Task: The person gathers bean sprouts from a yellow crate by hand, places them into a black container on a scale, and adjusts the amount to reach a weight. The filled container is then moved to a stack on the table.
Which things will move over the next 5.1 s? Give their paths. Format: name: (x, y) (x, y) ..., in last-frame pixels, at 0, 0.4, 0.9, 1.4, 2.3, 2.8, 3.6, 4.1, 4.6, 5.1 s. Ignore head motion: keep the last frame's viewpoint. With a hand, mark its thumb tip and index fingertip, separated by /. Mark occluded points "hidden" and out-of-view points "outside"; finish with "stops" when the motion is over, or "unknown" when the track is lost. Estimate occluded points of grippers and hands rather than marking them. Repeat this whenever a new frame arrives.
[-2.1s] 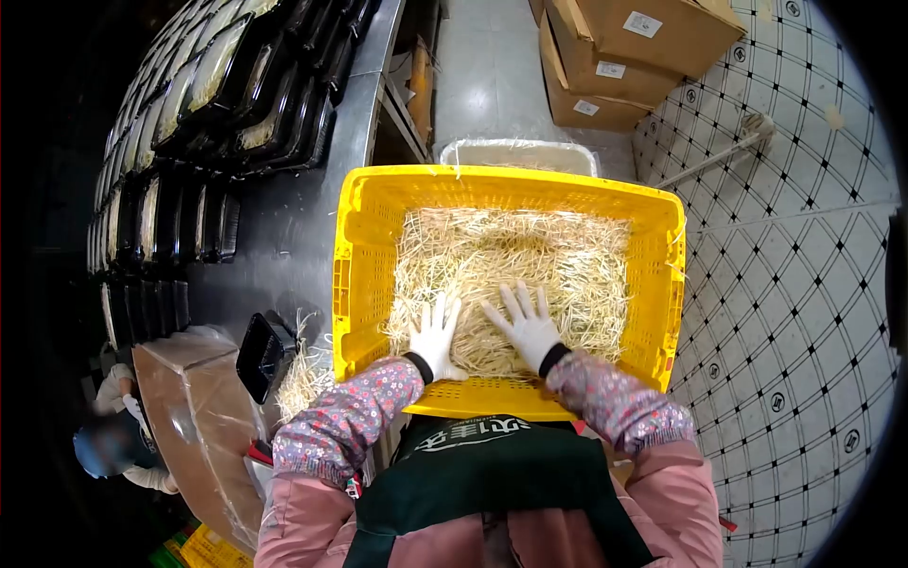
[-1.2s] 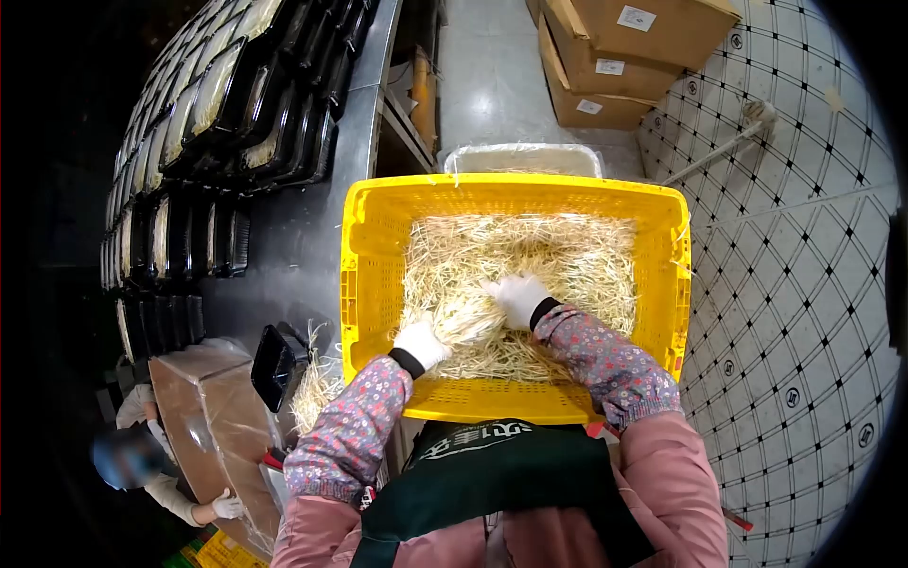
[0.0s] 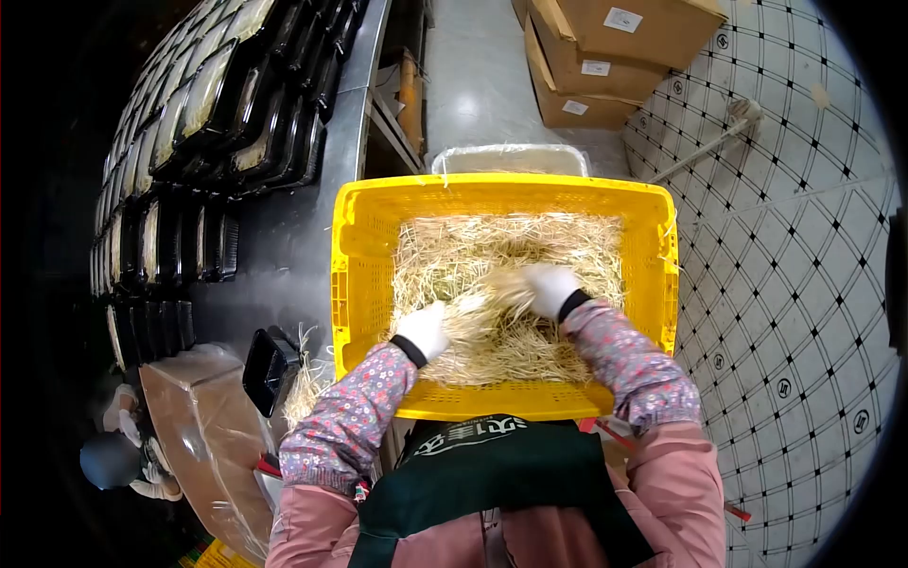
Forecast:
black plastic container: (270, 369) (270, 369) (270, 369) (270, 369) (265, 410) (246, 521) (286, 544) (282, 528) (283, 531) (285, 543)
bunch of bean sprouts: (480, 305) (460, 323) (430, 336) (429, 314) (542, 263) (340, 381) (287, 536) (279, 527) (282, 528) (285, 543)
left hand: (443, 333)/(439, 315) (441, 349)/(435, 300) (403, 355)/(393, 314) (240, 417)/(227, 413) (247, 445)/(245, 435) (243, 523)/(221, 526) (278, 547)/(265, 540) (293, 534)/(269, 528) (294, 534)/(276, 530) outside
right hand: (528, 293)/(524, 283) (489, 308)/(474, 274) (462, 360)/(449, 285) (453, 346)/(454, 268) (536, 298)/(528, 288) (376, 392)/(331, 346) (293, 527)/(276, 522) (305, 534)/(274, 519) (278, 501)/(271, 493) (270, 432)/(273, 430)

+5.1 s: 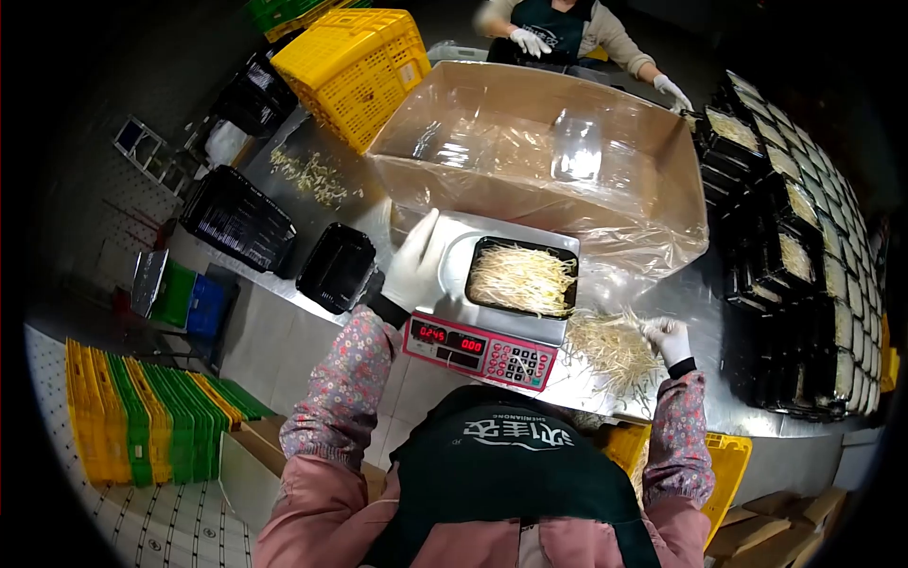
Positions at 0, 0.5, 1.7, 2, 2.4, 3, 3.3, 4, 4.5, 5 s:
bunch of bean sprouts: (522, 278) (542, 279) (528, 272) (540, 286) (523, 280) stops
clear plastic lid: hidden hidden hidden hidden hidden hidden (640, 231) (548, 269) (522, 275) (519, 279)
left hand: (441, 243)/(434, 213) (538, 310)/(533, 246) (537, 289)/(544, 258) (540, 309)/(548, 258) (478, 255)/(488, 237) (416, 261)/(422, 248) (438, 245)/(455, 238) (488, 282)/(481, 229) (479, 240)/(479, 233) (480, 252)/(494, 239)
right hand: (643, 327)/(642, 330) (631, 287)/(630, 288) (509, 275)/(547, 249) (558, 255)/(569, 220) (693, 206)/(696, 203) (702, 185)/(709, 188) (656, 216)/(664, 207) (607, 314)/(605, 259) (570, 257)/(572, 236) (565, 257)/(566, 254)

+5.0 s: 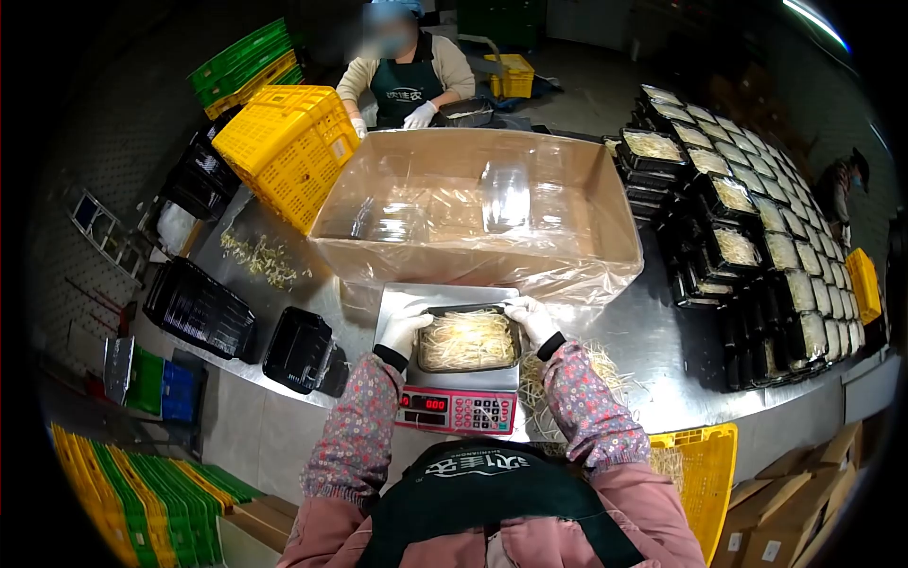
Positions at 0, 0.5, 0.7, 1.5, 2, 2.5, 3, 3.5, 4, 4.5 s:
black plastic container: (467, 339) (467, 339) (472, 338) (584, 345) (748, 242) (747, 237) (747, 237) (747, 237) (747, 237) hidden
black plastic container: hidden hidden hidden hidden hidden (311, 345) (294, 341) (586, 324) (615, 357) (615, 357)
bunch of bean sprouts: (467, 341) (467, 339) (472, 338) (587, 345) (751, 238) (750, 233) (750, 233) (750, 233) (750, 233) hidden
clear plastic lid: (467, 337) (467, 336) (472, 335) (589, 343) (751, 237) (751, 233) (751, 233) (751, 233) (751, 233) hidden
left hand: (426, 318)/(437, 303) (424, 355)/(421, 348) (432, 368)/(431, 364) (543, 345)/(539, 330) (525, 304)/(520, 285) (315, 350)/(289, 344) (294, 345)/(287, 360) (549, 360)/(569, 349) (653, 455)/(681, 441) (602, 496)/(621, 489)
right hand: (506, 308)/(506, 305) (511, 349)/(522, 344) (516, 365)/(527, 358) (622, 363)/(628, 356) (754, 248)/(757, 256) (720, 300)/(710, 296) (509, 357)/(513, 342) (533, 417)/(567, 395) (635, 564)/(659, 564) (603, 512)/(621, 495)

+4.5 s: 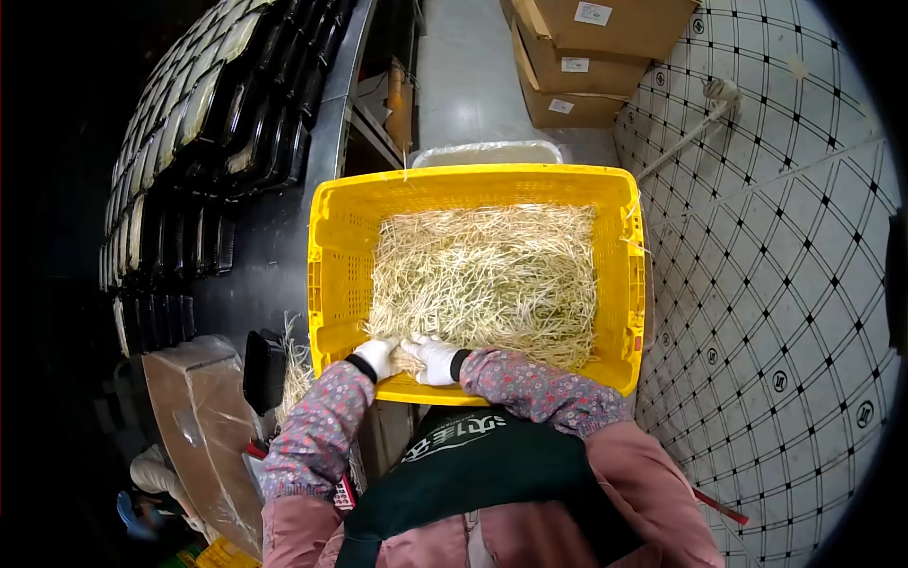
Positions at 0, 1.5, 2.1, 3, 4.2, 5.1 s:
bunch of bean sprouts: (404, 356) (428, 276) (431, 275) (412, 281) (419, 301) (400, 330)
left hand: (402, 372)/(405, 335) (415, 287)/(424, 252) (431, 296)/(429, 267) (411, 299)/(394, 261) (403, 330)/(394, 277) (365, 342)/(372, 329)
right hand: (416, 379)/(407, 341) (444, 292)/(437, 252) (438, 285)/(440, 255) (432, 277)/(431, 251) (445, 322)/(433, 273) (463, 271)/(456, 234)

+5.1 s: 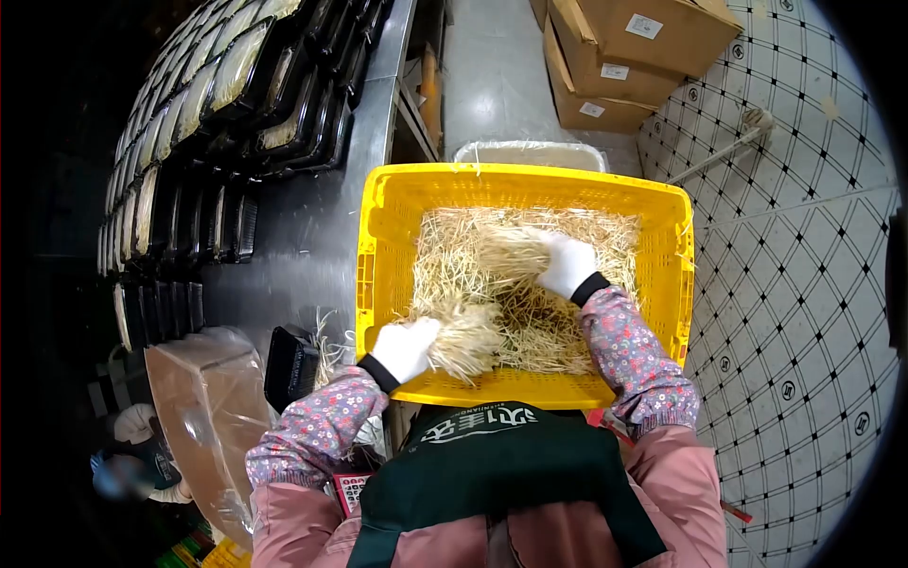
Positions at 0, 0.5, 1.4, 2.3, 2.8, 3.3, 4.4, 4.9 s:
black plastic container: (291, 366) (291, 366) (291, 366) (291, 366) (290, 363) (263, 438) (296, 512) (291, 508)
bunch of bean sprouts: (465, 334) (495, 293) (475, 305) (462, 296) (492, 284) (365, 330) (295, 500) (288, 496)
left hand: (424, 346)/(433, 331) (487, 327)/(477, 248) (442, 306)/(425, 294) (253, 395)/(235, 393) (286, 396)/(283, 395) (259, 457)/(223, 470) (295, 528)/(274, 525) (292, 523)/(272, 524)
right hand: (533, 275)/(528, 236) (523, 320)/(513, 254) (503, 278)/(496, 234) (480, 327)/(489, 252) (514, 305)/(511, 250) (392, 350)/(341, 316) (305, 510)/(269, 506) (265, 487)/(261, 477)

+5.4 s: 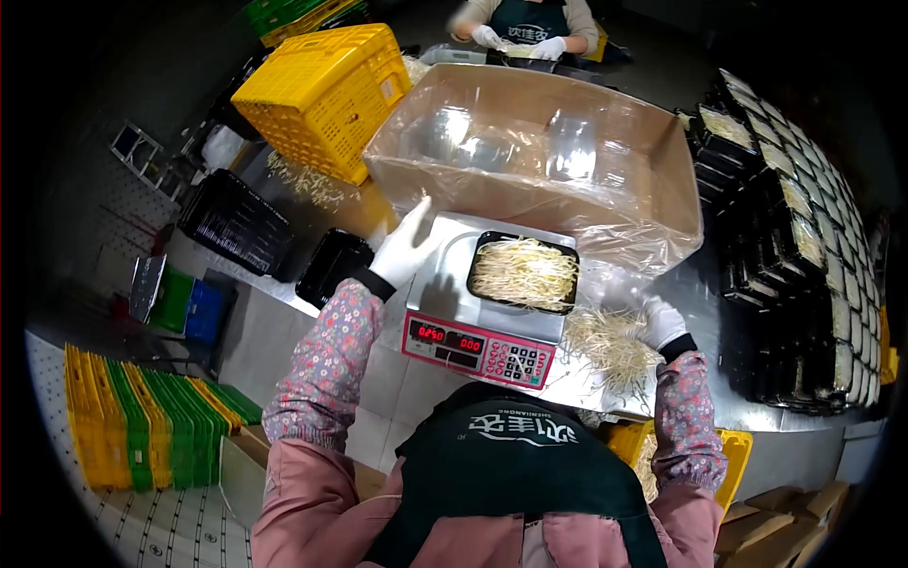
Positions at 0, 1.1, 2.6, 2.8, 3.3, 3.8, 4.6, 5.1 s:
clear plastic lid: hidden hidden (620, 199) (604, 205) (649, 168) (518, 237) (517, 273) (530, 271)
left hand: (442, 236)/(424, 199) (506, 294)/(508, 223) (539, 287)/(534, 245) (541, 277)/(531, 243) (516, 252)/(497, 213) (457, 248)/(440, 205) (479, 248)/(483, 241) (485, 300)/(485, 295)
right hand: (623, 337)/(634, 291) (590, 283)/(605, 248) (620, 222)/(621, 205) (613, 234)/(613, 231) (673, 151)/(671, 149) (586, 236)/(582, 182) (554, 248)/(556, 254) (573, 304)/(587, 301)

